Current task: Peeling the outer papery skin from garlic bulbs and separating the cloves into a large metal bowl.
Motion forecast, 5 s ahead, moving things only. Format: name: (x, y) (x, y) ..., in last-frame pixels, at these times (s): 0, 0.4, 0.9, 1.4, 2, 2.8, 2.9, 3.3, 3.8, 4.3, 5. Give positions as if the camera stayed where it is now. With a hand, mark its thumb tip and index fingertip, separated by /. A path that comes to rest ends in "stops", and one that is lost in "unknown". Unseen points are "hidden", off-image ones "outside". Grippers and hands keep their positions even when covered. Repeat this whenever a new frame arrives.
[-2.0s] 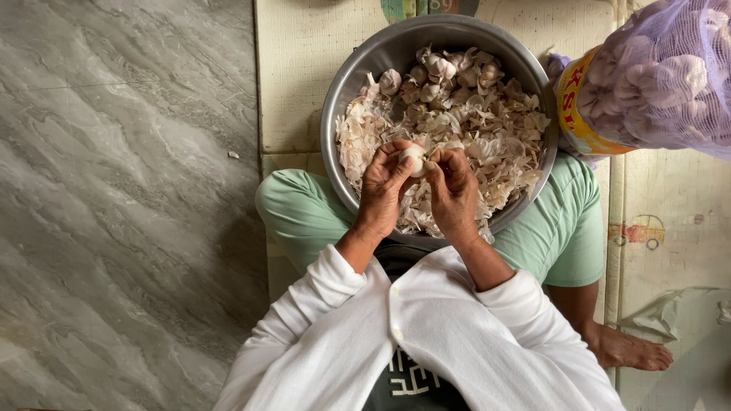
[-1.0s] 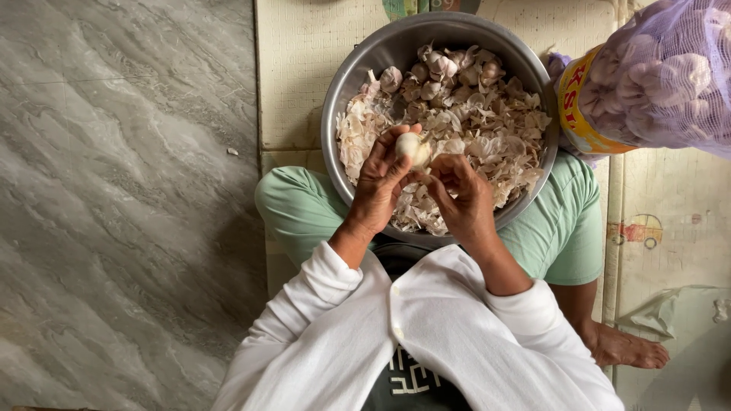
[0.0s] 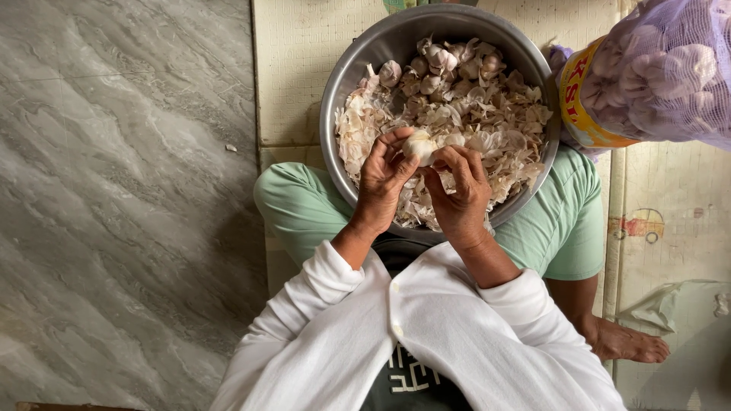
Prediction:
left hand: (416, 155)/(407, 130) (418, 160)/(409, 133) (423, 164)/(412, 134) (429, 168)/(419, 143) (394, 145)/(396, 124) (428, 168)/(419, 134) (428, 168)/(418, 132) (432, 168)/(420, 134) (419, 160)/(410, 140) (399, 145)/(393, 126) (417, 157)/(411, 131)
right hand: (424, 163)/(436, 152) (424, 164)/(437, 150) (424, 165)/(437, 150) (436, 155)/(436, 158) (435, 170)/(439, 168) (434, 157)/(440, 154) (437, 158)/(443, 152) (444, 152)/(442, 154) (433, 156)/(433, 160) (435, 187)/(436, 180) (433, 152)/(433, 155)

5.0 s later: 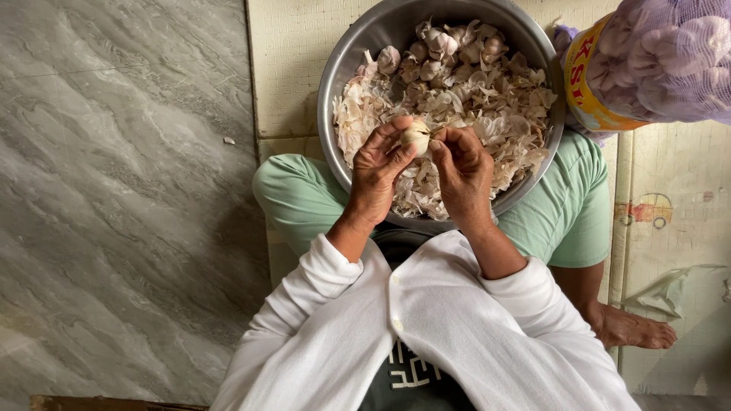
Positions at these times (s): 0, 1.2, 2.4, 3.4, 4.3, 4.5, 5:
white garlic bulb: (416, 138) (403, 134) (416, 140) (418, 151) (411, 146) (408, 143) (400, 157)
left hand: (415, 147)/(409, 119) (386, 125)/(397, 123) (415, 147)/(409, 118) (409, 139)/(420, 129) (399, 132)/(405, 128) (389, 131)/(400, 130) (382, 126)/(414, 130)
right hand: (431, 141)/(432, 144) (430, 162)/(434, 143) (428, 150)/(435, 133) (420, 162)/(432, 153) (426, 151)/(432, 131) (421, 168)/(418, 165) (410, 172)/(419, 143)

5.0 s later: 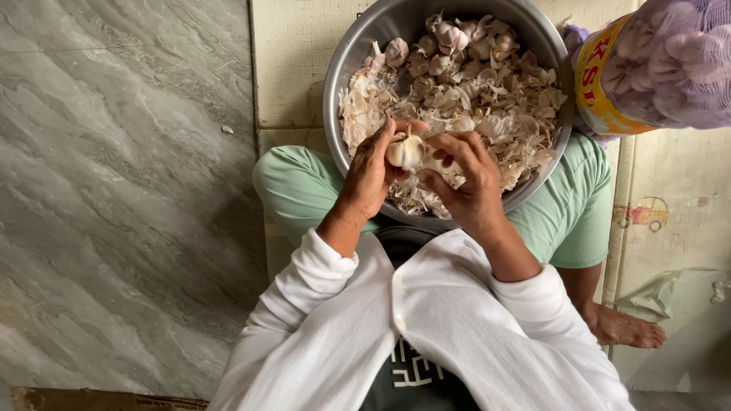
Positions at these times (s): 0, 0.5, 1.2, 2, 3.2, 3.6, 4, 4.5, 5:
left hand: (389, 118)/(420, 123) (390, 124)/(411, 142) stops
right hand: (416, 167)/(426, 137) (402, 174)/(412, 153) (401, 176)/(414, 162) (411, 172)/(425, 152) (408, 183)/(397, 173) (419, 170)/(421, 146) (411, 170)/(401, 166) (414, 179)/(421, 158) (414, 170)/(419, 168)

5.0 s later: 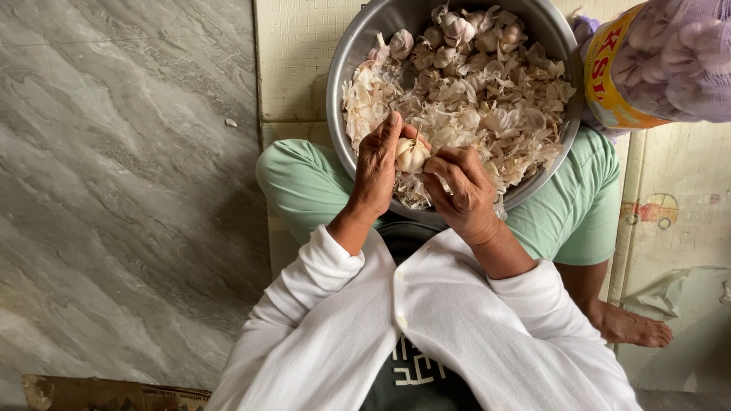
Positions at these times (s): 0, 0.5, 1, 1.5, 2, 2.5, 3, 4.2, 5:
white garlic bulb: (412, 154) (399, 142) (413, 152) (410, 152) (406, 152) (415, 151) (393, 140) (407, 145) (434, 153)
left hand: (392, 116)/(417, 136) (368, 108)/(401, 126) (397, 116)/(428, 130) (384, 113)/(420, 134) (379, 116)/(415, 133) (391, 122)/(423, 133) (354, 108)/(406, 126) (380, 120)/(420, 128) (413, 134)/(435, 116)
right hand: (419, 167)/(425, 165) (445, 157)/(441, 156) (408, 176)/(432, 153) (409, 168)/(423, 152) (426, 178)/(436, 170) (414, 169)/(422, 155) (416, 176)/(413, 172) (414, 162)/(431, 151) (432, 162)/(444, 128)

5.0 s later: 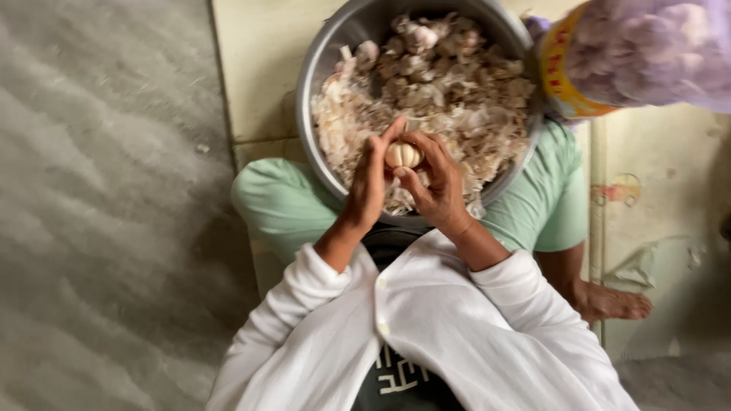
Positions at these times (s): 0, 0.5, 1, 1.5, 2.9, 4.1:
pinkish garlic bulb: (367, 55) (367, 55) (367, 55) (367, 55) (367, 55) (377, 134)
left hand: (377, 139)/(399, 120) (370, 161)/(377, 155) (371, 165)/(372, 161) (367, 170)/(364, 166) (373, 170)/(370, 168) (385, 150)/(381, 111)

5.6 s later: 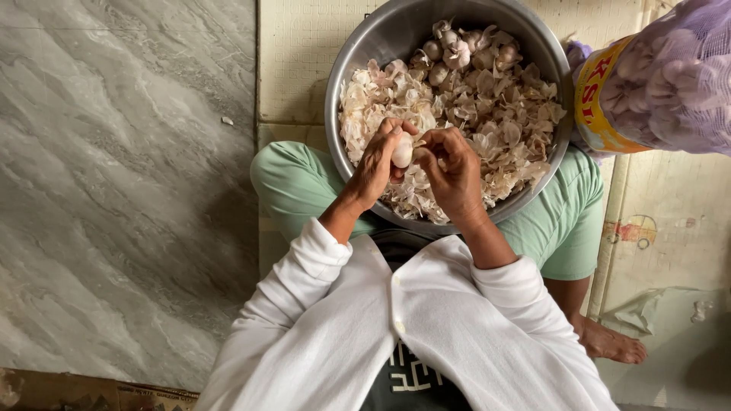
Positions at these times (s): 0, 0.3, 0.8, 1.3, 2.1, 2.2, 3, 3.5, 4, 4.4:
pinkish garlic bulb: (402, 151) (407, 149) (416, 137) (414, 143) (409, 145) (407, 137) (405, 153) (404, 155) (405, 146) (399, 134)
left hand: (398, 124)/(415, 131) (405, 135)/(418, 128) (408, 139)/(422, 104) (417, 148)/(423, 115) (406, 134)/(415, 113) (399, 124)/(413, 110) (402, 127)/(426, 131) (403, 127)/(423, 145) (397, 119)/(415, 129) (390, 115)/(413, 113)
right hand: (421, 147)/(422, 146) (423, 145)/(424, 141) (427, 150)/(434, 138) (427, 150)/(431, 149) (424, 157)/(423, 161) (417, 169)/(416, 171) (426, 157)/(423, 146) (418, 158)/(418, 158) (416, 179)/(412, 180) (435, 193)/(431, 192)

